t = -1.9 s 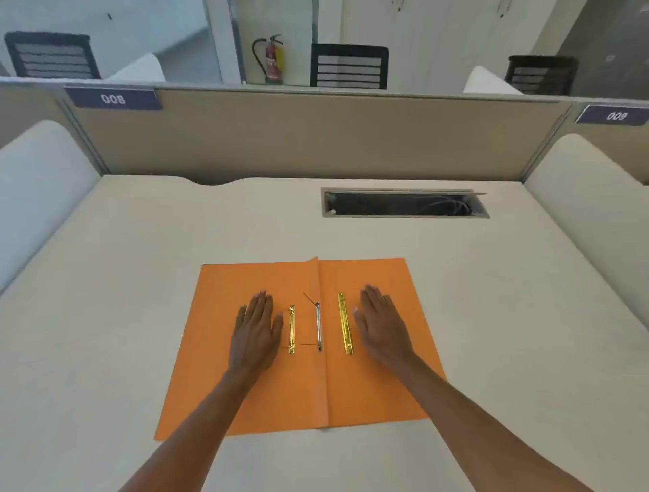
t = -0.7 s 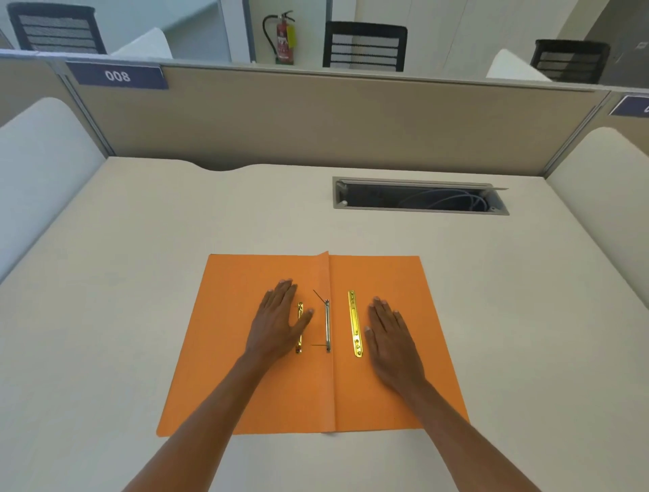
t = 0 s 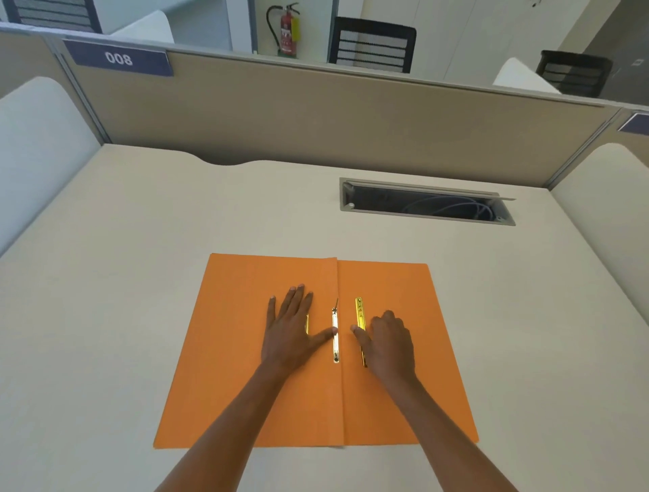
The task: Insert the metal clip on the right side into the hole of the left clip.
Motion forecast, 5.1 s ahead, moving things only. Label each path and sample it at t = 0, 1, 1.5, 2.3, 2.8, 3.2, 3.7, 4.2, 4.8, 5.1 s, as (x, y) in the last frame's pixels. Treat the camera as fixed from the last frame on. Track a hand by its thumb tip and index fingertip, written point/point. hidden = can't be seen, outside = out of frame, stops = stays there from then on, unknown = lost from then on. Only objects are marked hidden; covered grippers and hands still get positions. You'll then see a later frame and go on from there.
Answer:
long gold metal fastener bar: (361, 331) (359, 334) (351, 331) (342, 319) (340, 322) (338, 333) (337, 334) (339, 328) stops
left hand: (335, 328)/(308, 289) (336, 327)/(309, 289) (336, 327)/(309, 290) (334, 327)/(330, 297) (332, 327)/(332, 301) (331, 328)/(325, 315) (322, 361)/(328, 353) (333, 358)/(335, 358) (339, 354)/(344, 355) (339, 351)/(346, 351)
right hand: (357, 324)/(371, 331) (364, 340)/(373, 343) (359, 354)/(370, 347) (345, 338)/(344, 341) (344, 339)/(342, 341) (340, 347)/(341, 352) (337, 350)/(339, 352) (340, 344)/(343, 345) (341, 337)/(342, 338) (340, 338)/(340, 339)

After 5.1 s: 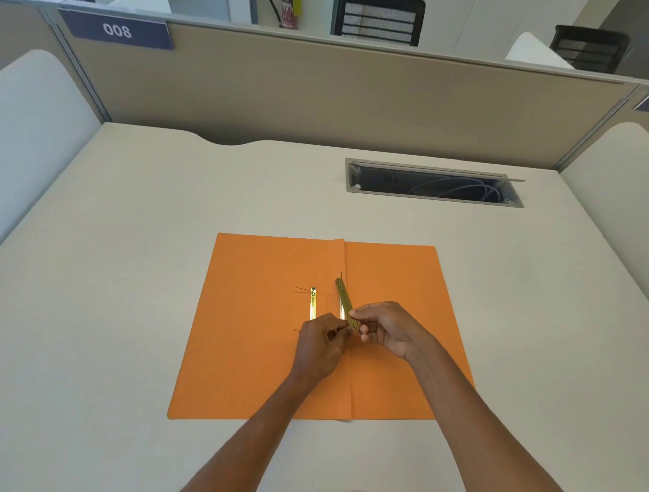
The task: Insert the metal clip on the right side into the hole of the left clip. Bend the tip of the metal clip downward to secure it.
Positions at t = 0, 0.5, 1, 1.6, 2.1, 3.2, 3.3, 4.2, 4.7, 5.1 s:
long gold metal fastener bar: (347, 304) (346, 306) (345, 308) (343, 313) stops
left hand: (347, 330)/(354, 330) (344, 329)/(354, 326) (345, 327)/(351, 326) (326, 331)/(335, 311) (331, 335)/(343, 317) (341, 330)/(345, 310) stops
right hand: (348, 317)/(348, 318) (347, 320)/(347, 322) (349, 313)/(348, 321) (344, 322)/(346, 328) (346, 325)/(350, 329) (345, 332)/(351, 332) (347, 340)/(351, 339) (350, 344)/(349, 352) (348, 355)/(341, 364) (357, 358)/(349, 367)

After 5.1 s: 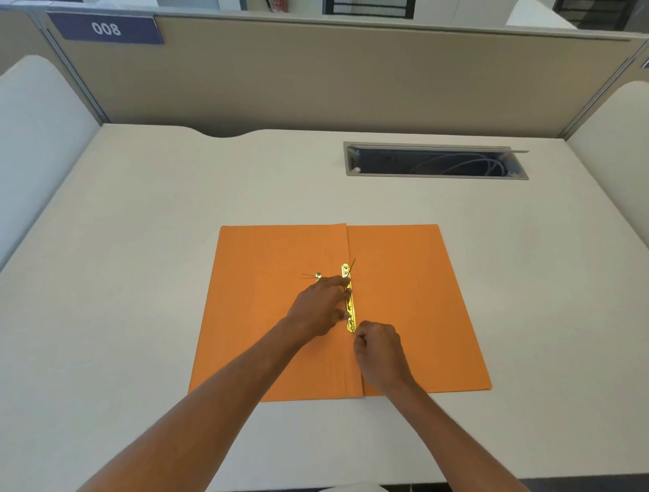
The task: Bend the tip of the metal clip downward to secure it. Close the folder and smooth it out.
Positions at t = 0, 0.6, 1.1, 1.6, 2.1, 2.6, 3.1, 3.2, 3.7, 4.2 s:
left hand: (346, 313)/(349, 294) (346, 309)/(350, 295) (348, 308)/(350, 294) (348, 307)/(352, 289) (347, 308)/(351, 293) (346, 309)/(352, 291) (347, 309)/(352, 287) (348, 309)/(352, 287) (314, 308)/(308, 288) (235, 359)/(180, 377)
right hand: (365, 337)/(358, 346) (352, 272)/(353, 275) (351, 268)/(353, 272) (345, 264)/(346, 268) (341, 261)/(343, 262) (346, 259)/(353, 259) (388, 289)/(392, 263) (380, 291)/(386, 262) (375, 296)/(382, 268) (374, 295)/(381, 268)

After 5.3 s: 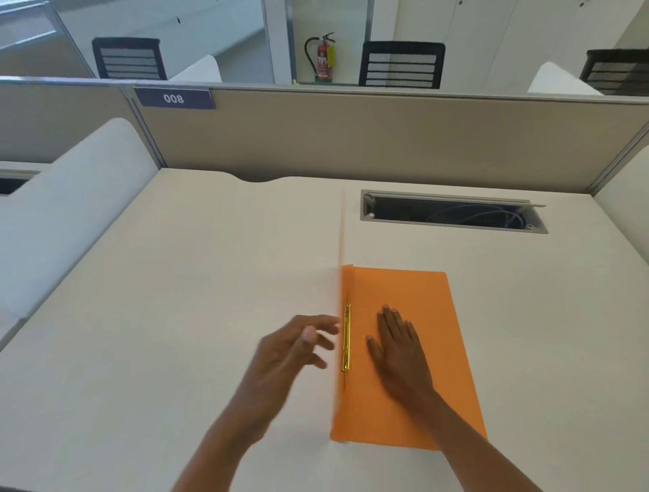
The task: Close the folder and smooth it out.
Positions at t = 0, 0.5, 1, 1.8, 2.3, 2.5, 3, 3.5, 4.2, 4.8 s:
orange paper folder: (371, 350) (407, 348) (405, 352) (403, 341) (400, 335) (383, 323) (308, 285) (295, 273) stops
left hand: (317, 327)/(333, 321) (362, 351)/(340, 332) (358, 352)/(339, 334) (340, 345)/(346, 332) (338, 337)/(340, 325) (321, 327)/(322, 314) (252, 282)/(255, 275) (245, 273)/(247, 272) (289, 272)/(282, 252) (290, 277)/(281, 262)

